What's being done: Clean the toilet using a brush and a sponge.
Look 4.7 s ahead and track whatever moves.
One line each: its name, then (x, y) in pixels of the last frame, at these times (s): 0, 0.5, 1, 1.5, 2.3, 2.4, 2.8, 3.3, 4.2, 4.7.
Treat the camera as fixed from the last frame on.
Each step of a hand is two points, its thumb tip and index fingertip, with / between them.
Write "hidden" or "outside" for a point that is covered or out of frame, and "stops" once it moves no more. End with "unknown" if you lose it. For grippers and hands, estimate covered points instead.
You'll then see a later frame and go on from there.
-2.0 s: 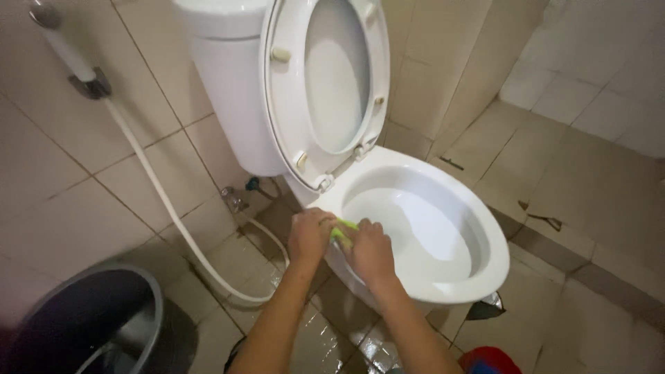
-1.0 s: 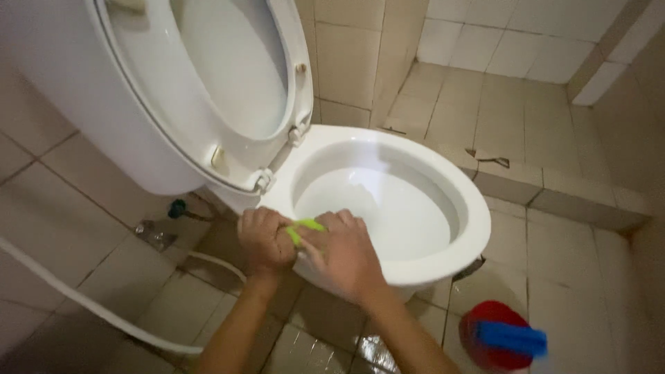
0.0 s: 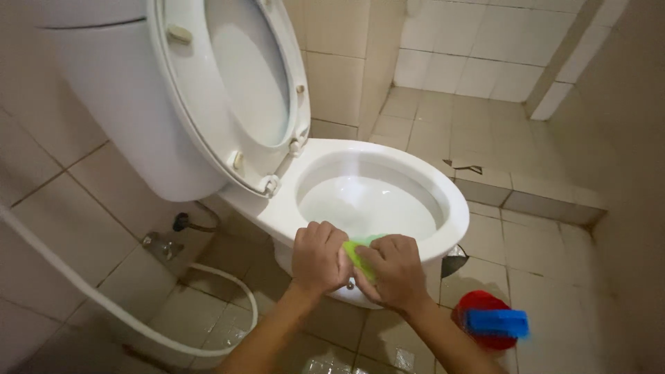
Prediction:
lime green sponge scrubber with handle: (357, 255) (382, 254) (392, 255) (392, 258) (408, 254) (407, 253) (420, 236) (409, 241) (438, 242) (424, 226)
left hand: (345, 252)/(342, 240) (369, 242)/(366, 239) (376, 243)/(371, 243) (381, 255)/(382, 245) (401, 243)/(391, 230) (406, 248)/(395, 235) (393, 239)/(414, 219) (389, 232)/(416, 216) (431, 245)/(425, 221) (432, 231)/(429, 215)
right hand: (358, 268)/(362, 248) (380, 264)/(386, 244) (389, 265)/(388, 241) (392, 270)/(395, 248) (407, 268)/(414, 245) (406, 267)/(408, 246) (421, 256)/(428, 230) (404, 275)/(424, 241) (440, 270)/(448, 235) (427, 268)/(436, 230)

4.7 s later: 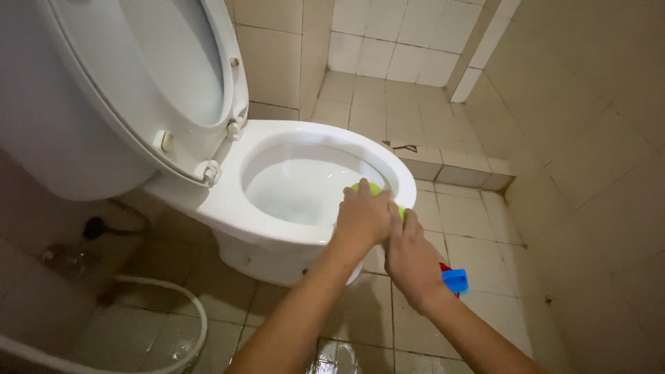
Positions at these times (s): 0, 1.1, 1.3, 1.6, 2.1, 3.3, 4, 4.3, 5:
lime green sponge scrubber with handle: (384, 202) (397, 205) (402, 208) (407, 200) (425, 196) (428, 186) (428, 178) (433, 180) (430, 174)
left hand: (393, 206)/(387, 190) (392, 214)/(388, 193) (396, 211)/(391, 192) (398, 201)/(393, 180) (425, 197)/(415, 188) (411, 198)/(408, 182) (416, 186)/(412, 170) (416, 190)/(417, 173) (417, 182)/(413, 173)
right hand: (392, 242)/(397, 203) (404, 244)/(399, 204) (410, 236)/(405, 202) (412, 221)/(408, 190) (425, 215)/(422, 186) (438, 200)/(439, 180) (445, 192)/(436, 165) (445, 197)/(441, 170) (449, 179)/(440, 162)

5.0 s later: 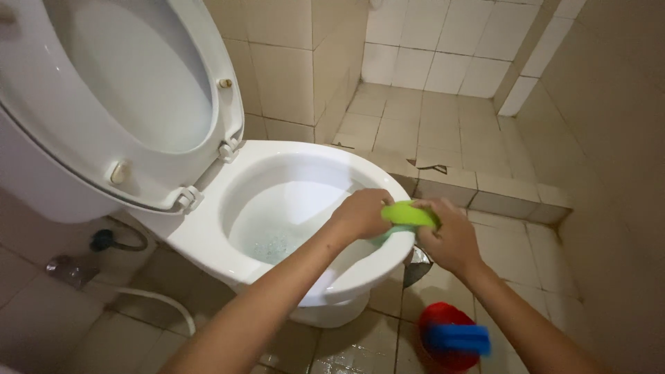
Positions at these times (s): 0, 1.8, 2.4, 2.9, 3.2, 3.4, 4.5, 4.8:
lime green sponge scrubber with handle: (405, 216) hidden hidden hidden (417, 186) (386, 194) (402, 197) (405, 197)

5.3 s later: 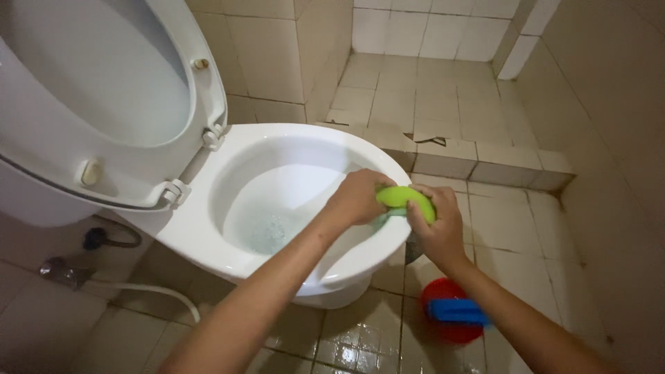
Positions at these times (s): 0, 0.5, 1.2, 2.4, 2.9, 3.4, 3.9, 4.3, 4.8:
lime green sponge scrubber with handle: (401, 199) (397, 173) (393, 165) (394, 174) (369, 145) (363, 133) (378, 157) (396, 170) (368, 126)
left hand: (387, 210)/(395, 191) (375, 181)/(388, 167) (367, 166)/(383, 155) (379, 170)/(378, 157) (356, 167)/(365, 144) (344, 150)/(353, 133) (381, 174)/(369, 165) (393, 187)/(383, 176) (353, 133)/(355, 123)
right hand: (411, 206)/(416, 189) (403, 173)/(406, 156) (396, 174)/(403, 154) (390, 191)/(414, 176) (382, 161)/(392, 142) (377, 137)/(376, 125) (387, 158)/(384, 146) (411, 166)/(405, 155) (380, 134)/(379, 118)

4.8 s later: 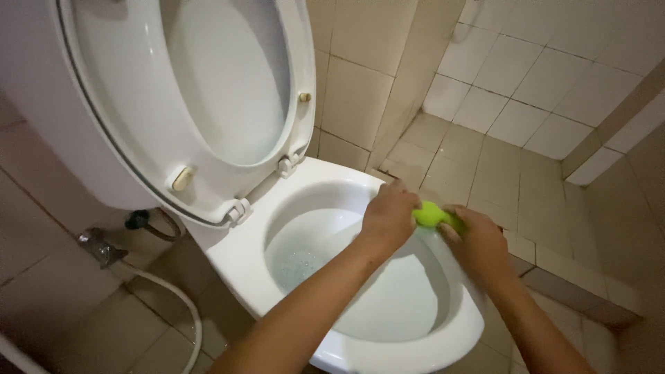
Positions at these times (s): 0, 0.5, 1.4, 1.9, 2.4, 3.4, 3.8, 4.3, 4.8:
lime green sponge scrubber with handle: (430, 215) (426, 212) (415, 200) (438, 216) (453, 227) (399, 183) (391, 187) stops
left hand: (411, 216)/(417, 207) (403, 217)/(413, 201) (391, 195)/(400, 184) (414, 213)/(422, 208) (433, 224)/(446, 220) (390, 178)/(383, 181) (373, 192)/(377, 186) (369, 198)/(383, 182) (366, 190)/(388, 178)
right hand: (441, 228)/(444, 210) (445, 233)/(437, 217) (431, 218)/(424, 198) (451, 243)/(457, 221) (467, 259)/(473, 239) (425, 205)/(413, 182) (418, 210)/(405, 190) (405, 211)/(413, 208) (400, 203)/(401, 182)

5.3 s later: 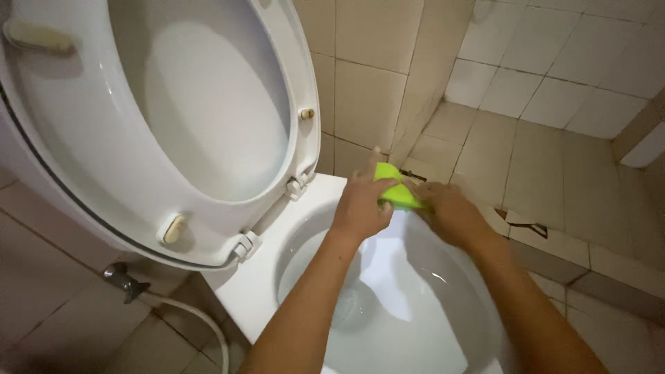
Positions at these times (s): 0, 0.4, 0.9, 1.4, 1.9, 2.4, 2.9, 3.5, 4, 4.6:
lime green sponge scrubber with handle: (396, 190) (384, 192) (360, 184) (352, 182) (328, 202) (291, 212) (283, 233) (311, 270) (326, 334) outside
left hand: (384, 202)/(396, 179) (367, 208)/(379, 189) (338, 191)/(354, 176) (332, 191)/(342, 184) (309, 220)/(313, 216) (287, 253)/(285, 238) (282, 280)/(279, 253) (284, 293)/(276, 277) (288, 339)/(296, 319) outside/(363, 367)
right hand: (416, 211)/(407, 184) (406, 207)/(395, 183) (382, 205)/(372, 178) (367, 183)/(368, 185) (349, 206)/(334, 194) (315, 222)/(297, 212) (301, 239)/(291, 232) (313, 285)/(298, 257) (333, 346)/(320, 319) outside

